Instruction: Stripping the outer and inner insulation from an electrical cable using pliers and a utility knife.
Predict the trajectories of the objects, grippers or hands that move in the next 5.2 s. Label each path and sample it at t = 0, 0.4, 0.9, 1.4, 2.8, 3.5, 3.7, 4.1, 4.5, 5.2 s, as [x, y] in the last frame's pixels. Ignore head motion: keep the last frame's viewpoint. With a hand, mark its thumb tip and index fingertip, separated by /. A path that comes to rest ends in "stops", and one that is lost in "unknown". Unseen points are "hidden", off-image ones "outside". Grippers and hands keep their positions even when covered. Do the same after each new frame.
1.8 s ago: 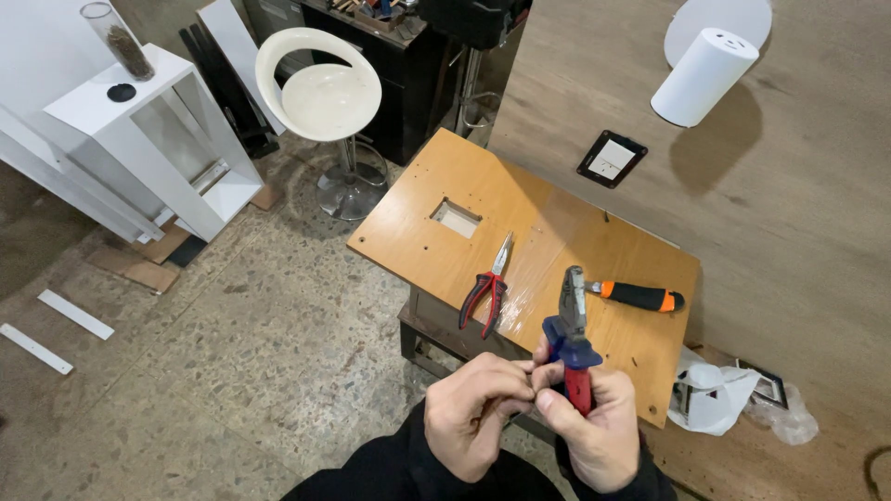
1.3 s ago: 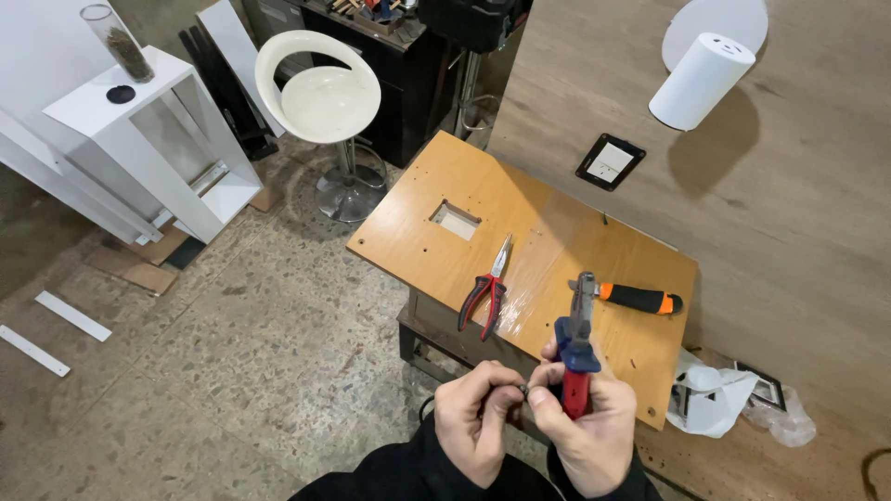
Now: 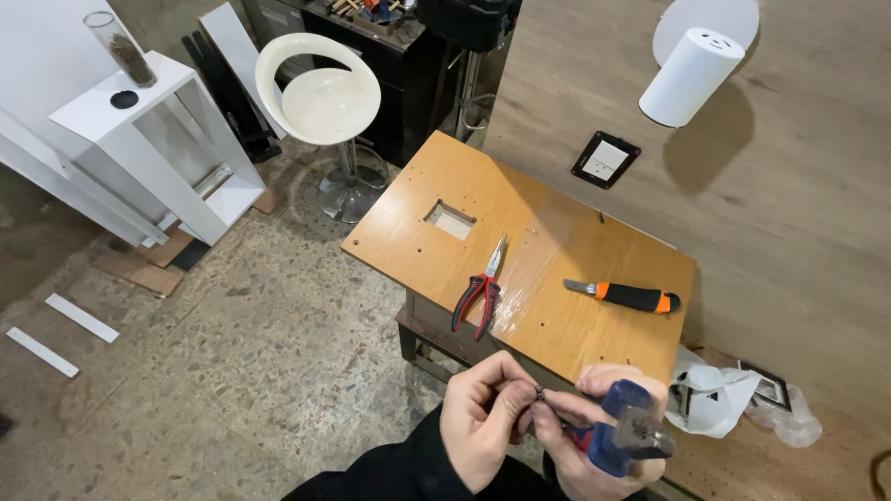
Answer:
blue and red combination pliers: [620, 431] [615, 428] [626, 433] [592, 439] [608, 407] [632, 393] [630, 392] [630, 392] [629, 400] [629, 399]
black electrical cable: [537, 395] [542, 388] [545, 392] [540, 398] [537, 383] [535, 384] [534, 383] [536, 376] stops
left hand: [529, 382]/[532, 400] [533, 377]/[536, 395] [535, 379]/[537, 397] [537, 382]/[536, 397] [532, 376]/[534, 373] [530, 377]/[528, 373] [530, 372]/[525, 369] stops
right hand: [532, 405]/[556, 392] [528, 402]/[564, 386] [531, 403]/[566, 391] [532, 405]/[565, 393] [582, 405]/[593, 393] [651, 385]/[652, 353] [657, 387]/[652, 354] [667, 399]/[666, 380] [677, 415]/[675, 401] [666, 396]/[672, 391]

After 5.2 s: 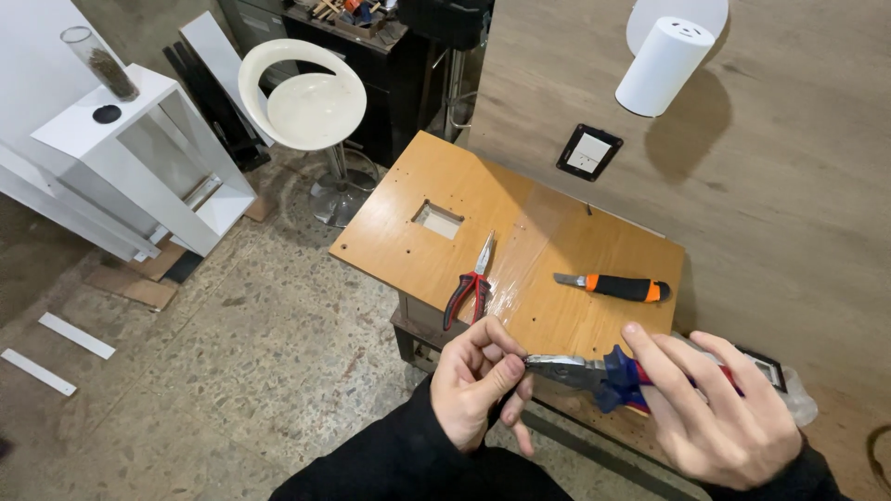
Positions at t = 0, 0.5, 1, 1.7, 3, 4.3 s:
blue and red combination pliers: [617, 380] [652, 389] [609, 382] [612, 375] [614, 373] [572, 385]
black electrical cable: [522, 363] [488, 376] [511, 372] [515, 366] [516, 365] [514, 353]
left hand: [516, 355]/[511, 355] [488, 349]/[490, 347] [507, 359]/[507, 356] [510, 353]/[509, 351] [513, 351]/[514, 348] [508, 343]/[508, 345]
right hand: [653, 374]/[658, 369] [676, 396]/[684, 374] [651, 376]/[652, 374] [653, 377]/[670, 367] [657, 369]/[667, 369] [577, 395]/[587, 361]

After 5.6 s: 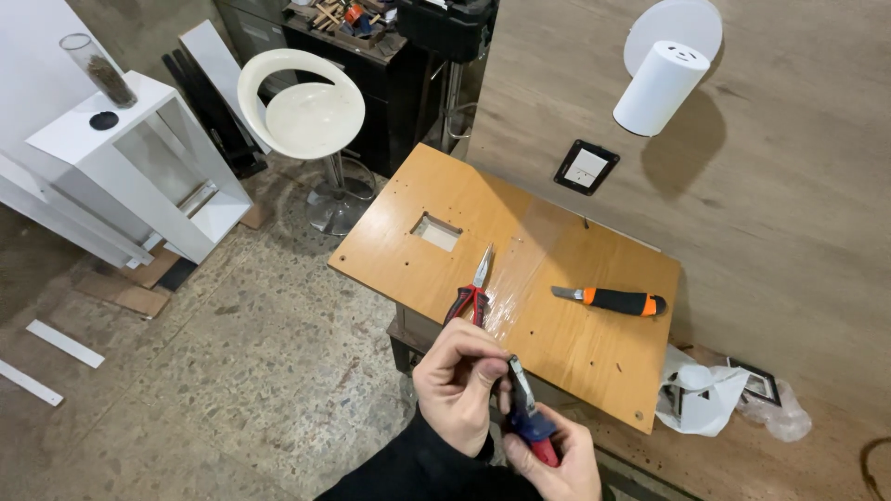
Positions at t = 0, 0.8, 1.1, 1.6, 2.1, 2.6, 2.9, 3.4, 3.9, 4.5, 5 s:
blue and red combination pliers: [529, 417] [547, 414] [531, 405] [531, 400] [600, 337] [579, 303] stops
black electrical cable: [507, 365] [512, 369] [490, 359] [474, 341] [421, 290] [462, 313] [509, 334] [587, 396] [588, 436] [524, 403] [515, 446]
left hand: [503, 353]/[501, 359] [511, 371]/[504, 363] [483, 349]/[474, 347] [457, 321]/[459, 321] [405, 275]/[423, 254] [453, 299]/[472, 275] [494, 334]/[509, 298] [571, 404]/[574, 356] [575, 434]/[564, 403] [519, 466]/[537, 423] [493, 445]/[501, 441]
right hand: [508, 443]/[509, 419] [524, 415]/[545, 392] [513, 405]/[538, 380] [532, 408]/[548, 377] [595, 364]/[623, 309] [571, 325]/[599, 285] [572, 335]/[560, 309] [598, 385]/[584, 384] [601, 420]/[588, 425] [535, 380]/[522, 382] [519, 425]/[523, 416]

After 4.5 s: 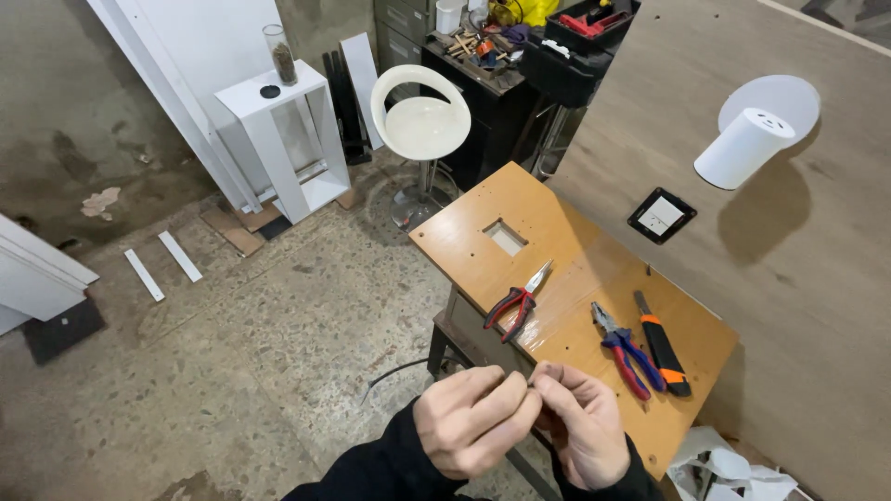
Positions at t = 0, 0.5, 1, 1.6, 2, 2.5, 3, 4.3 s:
black electrical cable: [532, 388] [514, 418] [525, 428] [474, 404] [507, 402] [506, 388] [496, 397] [546, 370]
left hand: [512, 423]/[536, 384] [494, 404]/[502, 398] [510, 422]/[513, 419] [506, 395]/[503, 397] [508, 381]/[507, 390] [508, 373]/[506, 384] [503, 358]/[502, 373] [532, 393]/[542, 376]
right hand: [550, 383]/[537, 383] [522, 407]/[528, 404] [546, 413]/[539, 437] [515, 397]/[507, 413] [512, 408]/[510, 423] [513, 393]/[508, 418] [502, 388]/[497, 396] [572, 350]/[570, 379]

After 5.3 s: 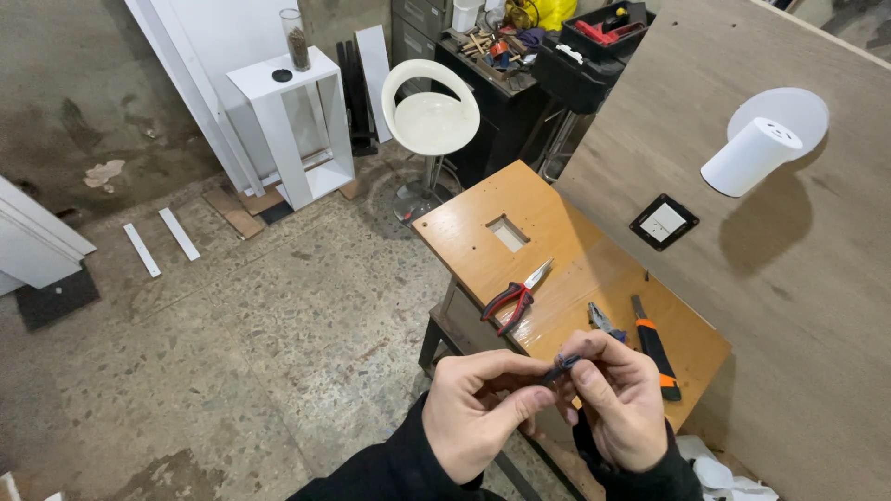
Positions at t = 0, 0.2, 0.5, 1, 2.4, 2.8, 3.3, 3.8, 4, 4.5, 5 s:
blue and red combination pliers: [608, 328] [608, 328] [608, 328] [608, 328] [608, 328] [608, 328] [616, 339] [634, 341] stops
orange and black utility knife: [653, 348] [653, 348] [653, 348] [653, 348] [653, 348] [653, 348] [653, 348] [678, 341] [687, 379] [655, 445] [659, 437]
black electrical cable: [555, 372] [556, 373] [556, 372] [553, 372] [562, 391] [530, 402] [529, 359] [547, 357] [570, 359] [596, 383] [600, 393]
left hand: [544, 394]/[553, 379] [544, 395]/[556, 380] [542, 390]/[556, 378] [539, 387]/[552, 381] [531, 415]/[545, 384] [525, 410]/[536, 390] [535, 364]/[535, 357] [555, 363]/[554, 356] [569, 368]/[570, 362] [597, 392]/[600, 385] [600, 401]/[601, 398]
right hand: [582, 366]/[568, 359] [586, 367]/[571, 359] [587, 369]/[572, 359] [584, 370]/[568, 362] [574, 399]/[583, 390] [537, 409]/[548, 400] [619, 362]/[637, 356] [661, 365]/[678, 360] [680, 398]/[645, 381] [614, 456]/[627, 423] [616, 457]/[647, 416]

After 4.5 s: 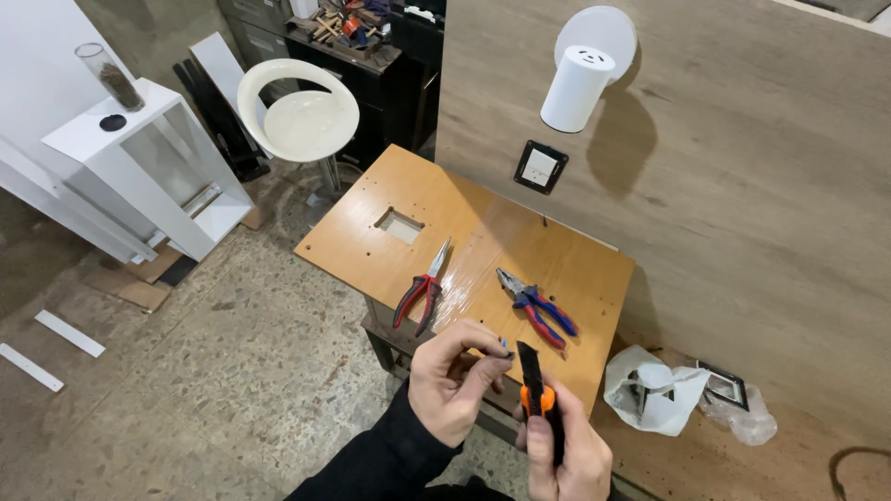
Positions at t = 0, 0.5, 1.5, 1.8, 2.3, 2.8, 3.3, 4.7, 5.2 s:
orange and black utility knife: [540, 408] [530, 407] [528, 412] [526, 407] [527, 399] [524, 387] [518, 381] [503, 415] [506, 417]
black electrical cable: [498, 354] [501, 363] [500, 363] [500, 363] [495, 360] [493, 360] [488, 362] [475, 375] [477, 378]
left hand: [502, 361]/[501, 355] [503, 371]/[503, 368] [504, 366]/[505, 365] [503, 366]/[506, 364] [498, 358]/[501, 357] [499, 360]/[501, 362] [489, 352]/[497, 355] [467, 364]/[480, 355] [475, 362]/[483, 359]
right hand: [538, 412]/[544, 375] [537, 414]/[554, 366] [534, 414]/[553, 367] [534, 414]/[555, 366] [530, 418]/[550, 366] [525, 410]/[546, 356] [520, 410]/[542, 350] [506, 424]/[526, 360] [508, 424]/[525, 361]

